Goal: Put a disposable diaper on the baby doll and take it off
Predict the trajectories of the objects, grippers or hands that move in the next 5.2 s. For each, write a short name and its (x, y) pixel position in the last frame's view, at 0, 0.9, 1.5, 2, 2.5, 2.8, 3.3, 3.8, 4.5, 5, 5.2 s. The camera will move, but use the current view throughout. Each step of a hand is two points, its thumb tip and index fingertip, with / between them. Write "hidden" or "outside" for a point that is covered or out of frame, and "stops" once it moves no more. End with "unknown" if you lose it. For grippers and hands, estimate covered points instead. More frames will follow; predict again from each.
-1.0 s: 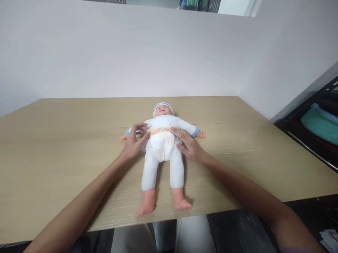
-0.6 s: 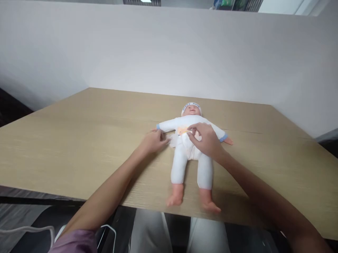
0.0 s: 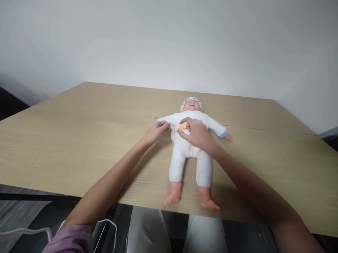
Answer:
left hand: (170, 123)/(165, 131) (185, 126)/(178, 127) (188, 166)/(184, 167) (190, 154)/(178, 155) (188, 154)/(181, 156) (187, 153)/(183, 153) (186, 154)/(181, 155) (188, 153)/(176, 147) (189, 152)/(187, 150) (186, 146)/(183, 145) (185, 146)/(183, 144)
right hand: (179, 130)/(180, 126) (188, 126)/(184, 119) (198, 166)/(195, 165) (197, 157)/(198, 154) (197, 162)/(194, 156) (195, 164)/(194, 155) (195, 160)/(196, 155) (199, 157)/(207, 149) (198, 156)/(200, 155) (198, 153)/(200, 154) (199, 152)/(199, 153)

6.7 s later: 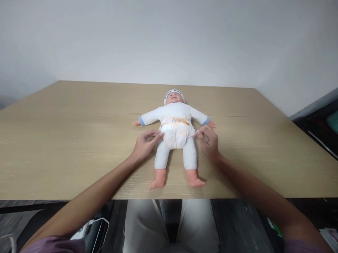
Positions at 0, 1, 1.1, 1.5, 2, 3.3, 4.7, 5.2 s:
baby doll in white outfit: (176, 129) (176, 131) (177, 130) (178, 129) (202, 180) outside outside outside
white disposable diaper: (176, 134) (177, 135) (177, 135) (179, 133) (218, 195) outside outside outside
left hand: (164, 134)/(163, 138) (158, 119)/(153, 113) (158, 119)/(153, 113) (159, 120)/(153, 116) (162, 188)/(149, 177) outside outside outside
right hand: (199, 131)/(196, 138) (194, 118)/(197, 115) (195, 118)/(197, 115) (196, 117)/(200, 116) (215, 146)/(212, 140) outside outside unknown

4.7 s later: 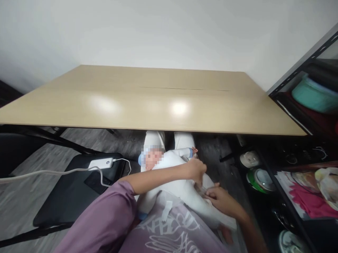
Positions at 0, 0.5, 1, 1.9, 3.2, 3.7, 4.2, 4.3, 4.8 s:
baby doll in white outfit: (178, 184) (172, 180) (169, 186) (168, 186) (169, 184) (171, 184) (169, 190) (168, 189) (185, 164)
white disposable diaper: (207, 188) (197, 171) (188, 155) (185, 151) (183, 144) stops
left hand: (199, 187)/(200, 174) (201, 185)/(201, 169) (194, 198)/(196, 183) (195, 203)/(197, 186) (197, 202)/(200, 186) (198, 203)/(202, 187) (142, 197)/(140, 190) (143, 197)/(134, 184) (155, 157)/(151, 145)

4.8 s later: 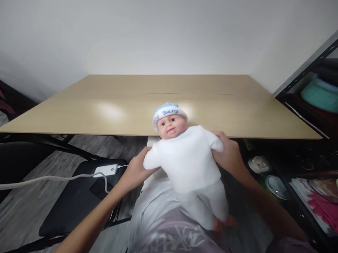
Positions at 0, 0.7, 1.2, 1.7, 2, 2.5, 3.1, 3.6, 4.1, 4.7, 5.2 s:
baby doll in white outfit: (191, 172) (186, 136) (179, 109) (177, 96) (177, 89) stops
left hand: (160, 164)/(156, 151) (162, 132)/(159, 126) (161, 110)/(156, 107) (162, 94)/(156, 91) (158, 90)/(154, 87) (157, 92)/(154, 89) (154, 92)/(151, 91) (149, 89)/(150, 93) (150, 90)/(150, 93) (150, 90)/(150, 94) (153, 94)/(152, 92)
right hand: (211, 144)/(208, 137) (212, 131)/(212, 126) (199, 108)/(200, 106) (197, 97)/(197, 93) (195, 91)/(197, 87) (197, 93)/(201, 84) (201, 95)/(204, 88) (207, 92)/(207, 93) stops

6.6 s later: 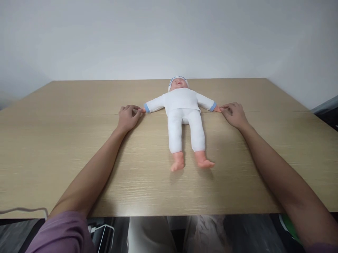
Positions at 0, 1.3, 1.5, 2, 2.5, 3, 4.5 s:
white disposable diaper: (207, 234) (207, 234) (207, 234) (207, 234) (207, 234) (210, 225) (206, 238)
left hand: (141, 110)/(140, 111) (139, 109)/(138, 112) (139, 109)/(138, 112) (138, 115)/(136, 120) (200, 248)/outside (219, 243)/(208, 223) outside/(195, 232)
right hand: (221, 110)/(220, 109) (222, 109)/(221, 109) (222, 109)/(221, 108) (228, 112)/(230, 118) (226, 235)/(243, 252) (221, 239)/(218, 225) (232, 239)/(240, 221)

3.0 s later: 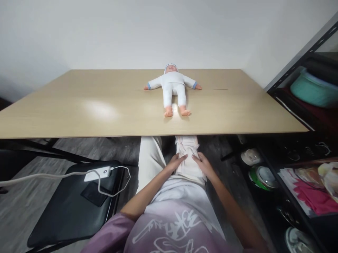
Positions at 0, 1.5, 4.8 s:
white disposable diaper: (189, 158) (181, 148) (172, 100)
left hand: (190, 155)/(187, 156) (174, 146)/(175, 145) (168, 102)/(172, 94)
right hand: (192, 156)/(193, 156) (190, 135)/(195, 128) (180, 100)/(176, 99)

